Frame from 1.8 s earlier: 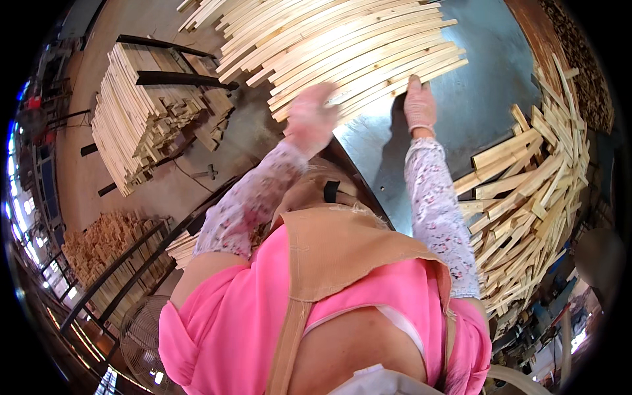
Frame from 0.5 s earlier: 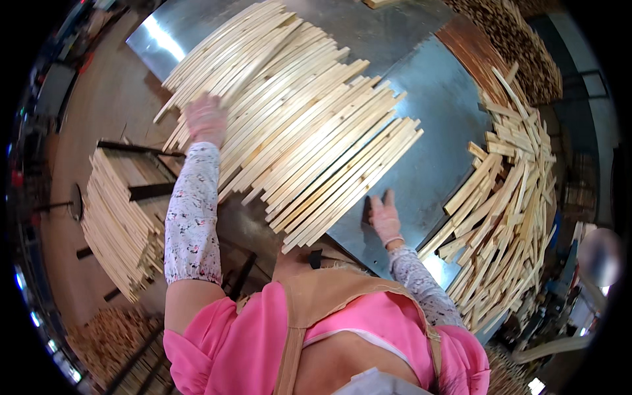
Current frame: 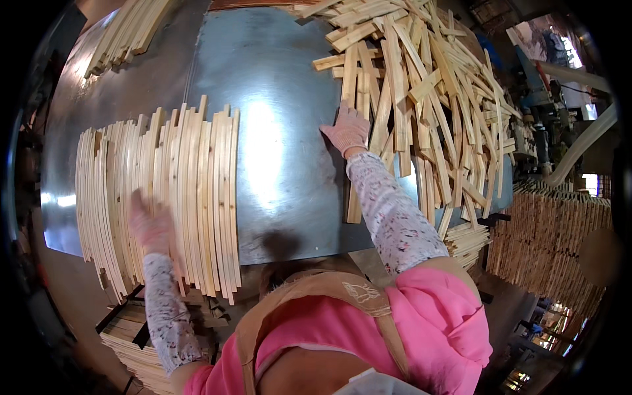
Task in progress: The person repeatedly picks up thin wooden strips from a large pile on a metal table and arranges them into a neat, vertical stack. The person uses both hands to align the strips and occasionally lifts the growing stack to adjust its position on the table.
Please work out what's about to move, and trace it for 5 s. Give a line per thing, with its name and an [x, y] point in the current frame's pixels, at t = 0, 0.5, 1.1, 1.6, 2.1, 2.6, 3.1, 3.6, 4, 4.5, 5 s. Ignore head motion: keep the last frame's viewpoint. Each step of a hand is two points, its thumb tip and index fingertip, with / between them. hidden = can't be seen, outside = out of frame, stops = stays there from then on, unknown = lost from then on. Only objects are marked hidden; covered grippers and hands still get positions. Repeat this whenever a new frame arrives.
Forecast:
flat wooden strip: [350, 79] [350, 79] [338, 111] [265, 143] [255, 119] [191, 6] stops
few wooden strips: [357, 148] [357, 148] [383, 102] [326, 142] [243, 200] [247, 184] [247, 184] [247, 184] [247, 184] [247, 184] hidden
pair of wooden strips: hidden hidden hidden hidden hidden hidden [409, 181] [351, 173] [259, 191] [267, 214] [267, 214]
long flat wooden strip: hidden hidden hidden hidden hidden hidden [384, 120] [384, 120] [384, 120] [335, 159] [271, 150]
left hand: [150, 204]/[136, 192] [343, 130]/[333, 114] [314, 154]/[322, 140] [245, 194]/[262, 177] [255, 192]/[239, 171] [254, 97]/[245, 80] [383, 133]/[368, 130] [344, 221]/[332, 204] [261, 260]/[238, 243] [346, 198]/[343, 194] [274, 221]/[259, 210]
right hand: [328, 124]/[345, 104] [352, 208]/[363, 180] [385, 138]/[402, 118] [321, 190]/[328, 170] [244, 249]/[260, 223] [375, 162]/[397, 149] [424, 247]/[428, 223] [355, 224]/[347, 211] [406, 126]/[421, 107] [372, 156]/[379, 144] [394, 131]/[399, 126]

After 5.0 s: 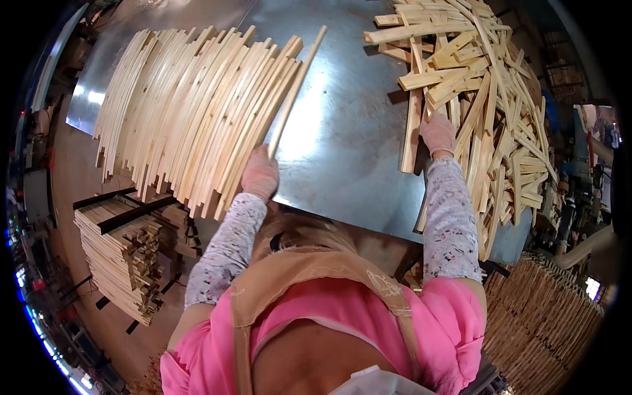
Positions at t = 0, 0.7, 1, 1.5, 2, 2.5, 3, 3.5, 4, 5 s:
long flat wooden strip: [295, 92] [268, 136] hidden hidden hidden hidden hidden hidden hidden hidden
wide flat wooden strip: [414, 109] [359, 97] [486, 205] [447, 299] [454, 287] hidden hidden hidden hidden hidden
narrow wooden strip: hidden hidden [393, 57] [353, 78] [351, 113] [348, 124] [277, 123] [275, 132] hidden hidden
long wooden strip: hidden hidden hidden [486, 209] [486, 209] [486, 209] [459, 253] [409, 191] [282, 124] [288, 143]
left hand: [271, 159]/[262, 144] [311, 169]/[306, 145] [369, 94]/[359, 71] [351, 109]/[343, 102] [347, 153]/[337, 143] [334, 184]/[318, 172] [255, 184]/[239, 160] [352, 233]/[353, 213] [264, 130]/[280, 135] [249, 163]/[239, 146]
right hand: [422, 122]/[430, 120] [318, 157]/[311, 150] [456, 240]/[458, 232] [439, 295]/[436, 296] [457, 285]/[455, 286] [471, 223]/[476, 214] [455, 308]/[467, 295] [409, 282]/[423, 258] [276, 188]/[279, 182] [287, 42]/[299, 42]

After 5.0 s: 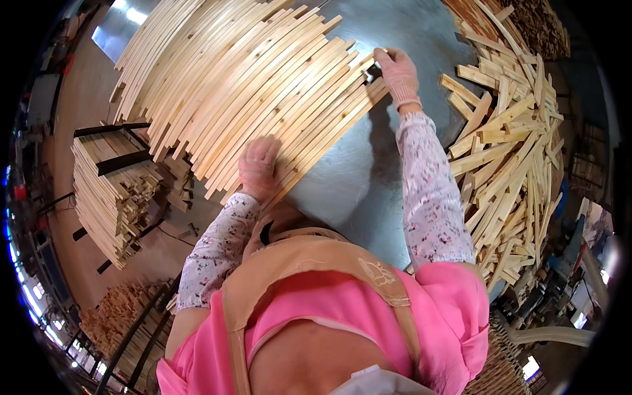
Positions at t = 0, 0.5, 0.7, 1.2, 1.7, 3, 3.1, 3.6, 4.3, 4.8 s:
thin pale wooden strip: [321, 114] [242, 80] [200, 30] hidden hidden hidden hidden hidden hidden hidden
wide bundle of aligned wooden strips: [286, 114] [286, 114] [286, 114] [259, 113] [296, 131] [323, 84] [320, 92] [322, 94] [320, 91] [329, 99]
left hand: [284, 161]/[281, 140] [255, 97]/[258, 80] [180, 68]/[179, 59] [173, 128]/[160, 117] [209, 188]/[207, 182] [257, 52]/[246, 30] [272, 54]/[256, 32] [281, 56]/[263, 38] [278, 60]/[259, 39] [272, 61]/[254, 41]
right hand: [375, 53]/[383, 55] [290, 97]/[292, 64] [330, 103]/[356, 85] [328, 134]/[340, 133] [376, 134]/[387, 138] [400, 102]/[416, 90] [392, 105]/[417, 98] [394, 102]/[409, 100] [394, 108]/[411, 105] [309, 13]/outside

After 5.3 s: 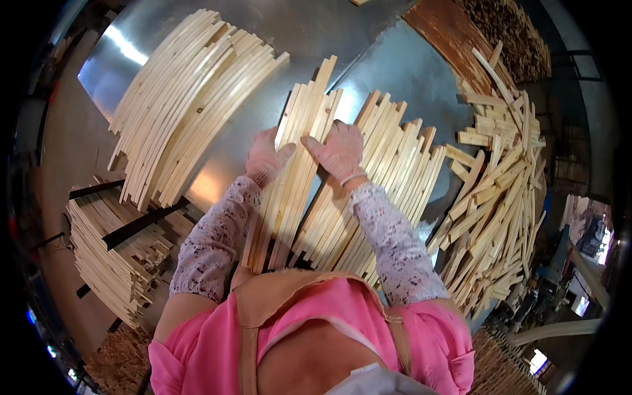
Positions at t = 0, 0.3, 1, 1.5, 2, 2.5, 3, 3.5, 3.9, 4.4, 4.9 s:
wide bundle of aligned wooden strips: [370, 193] [370, 193] [370, 193] [370, 193] [373, 199] [378, 209] [461, 189] [334, 231] [314, 201] [309, 190] [309, 190]
small bundle of wooden strips: [291, 163] [315, 92] [256, 153] [238, 141] [238, 134] stops
thin pale wooden strip: hidden hidden hidden hidden hidden hidden hidden hidden hidden [274, 167] [273, 121]
left hand: [294, 144]/[275, 126] [310, 69]/[299, 33] [232, 179]/[222, 152] [228, 188]/[224, 180] [254, 167]/[245, 136] [329, 176]/[322, 150] [416, 103]/[424, 55] [295, 195]/[305, 182] [244, 184]/[250, 169] [248, 195]/[235, 172] [236, 189]/[228, 178]
right hand: [306, 140]/[332, 129] [350, 72]/[355, 49] [249, 179]/[268, 173] [232, 193]/[239, 185] [420, 213]/[425, 219] [395, 209]/[412, 198] [507, 206]/[523, 187] [385, 252]/[392, 239] [344, 240]/[355, 222] [332, 97]/[342, 85] [368, 100]/[379, 80]

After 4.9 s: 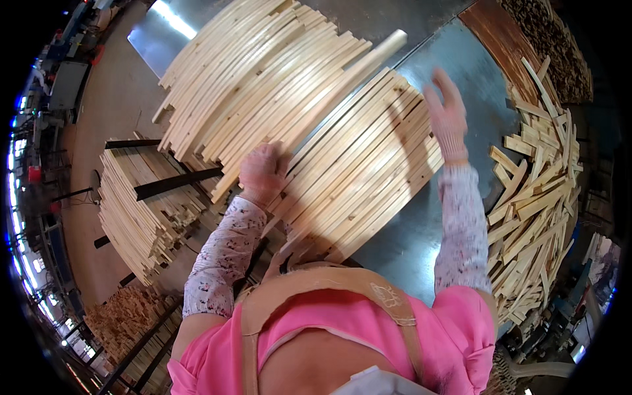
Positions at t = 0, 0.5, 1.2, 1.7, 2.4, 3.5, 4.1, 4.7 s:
wide bundle of aligned wooden strips: [355, 168] [358, 160] [290, 88] [256, 44] stops
flat bundle of pale wooden strips: [212, 64] [212, 64] [172, 56] [179, 35] [137, 115] [126, 235] [127, 189] hidden
left hand: [285, 158]/[278, 146] [215, 125]/[194, 89] [189, 68]/[176, 47] [190, 49]/[173, 47] [134, 140]/[126, 137] [155, 241]/[143, 249] [138, 183]/[124, 187] [427, 140]/[429, 119]
right hand: [427, 87]/[438, 71] [370, 197]/[389, 186] [309, 105]/[331, 108] [178, 70]/[194, 66] [155, 144]/[155, 121] [147, 245]/[148, 243] [345, 145]/[360, 136] [524, 229]/[518, 243]

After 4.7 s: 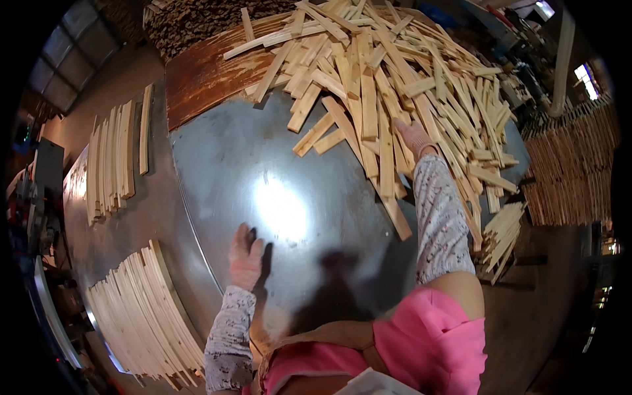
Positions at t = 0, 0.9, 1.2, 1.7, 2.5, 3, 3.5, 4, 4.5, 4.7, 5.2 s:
loose bunch of wooden strips: [373, 123] [327, 159] [288, 244] [291, 252] [302, 250] [302, 250] [302, 250] [302, 250] [302, 250] [302, 250] hidden
flat wooden strip: hidden hidden [247, 234] [243, 252] [194, 309] [190, 302] hidden hidden hidden hidden hidden
knotty wooden strip: hidden hidden [247, 246] [247, 246] [232, 297] [182, 308] [196, 316] [196, 316] hidden hidden hidden
yellowish wooden strip: hidden hidden hidden hidden [273, 248] [273, 248] [273, 248] [260, 258] [164, 329] [161, 331] [166, 340]
long flat wooden strip: hidden hidden hidden hidden hidden [313, 276] [346, 219] [311, 223] [194, 339] [195, 333] [195, 333]
flat wooden strip: hidden hidden hidden hidden hidden hidden hidden [298, 276] [298, 276] [298, 276] [315, 237]
left hand: [259, 242]/[243, 227] [344, 237]/[323, 217] [313, 300]/[300, 279] [248, 316]/[251, 306] [230, 361]/[204, 350] [221, 367]/[209, 361] [232, 350]/[205, 345] [289, 284]/[279, 282] [183, 354]/[172, 349] [197, 346]/[180, 338] [245, 269]/[241, 253]
right hand: [395, 121]/[413, 124] [345, 216]/[353, 188] [319, 278]/[326, 238] [305, 286]/[309, 259] [232, 316]/[228, 304] [201, 322]/[208, 313] [365, 221]/[365, 196] [315, 217]/[315, 208] [209, 335]/[208, 320] [243, 318]/[235, 295] [341, 273]/[350, 243]

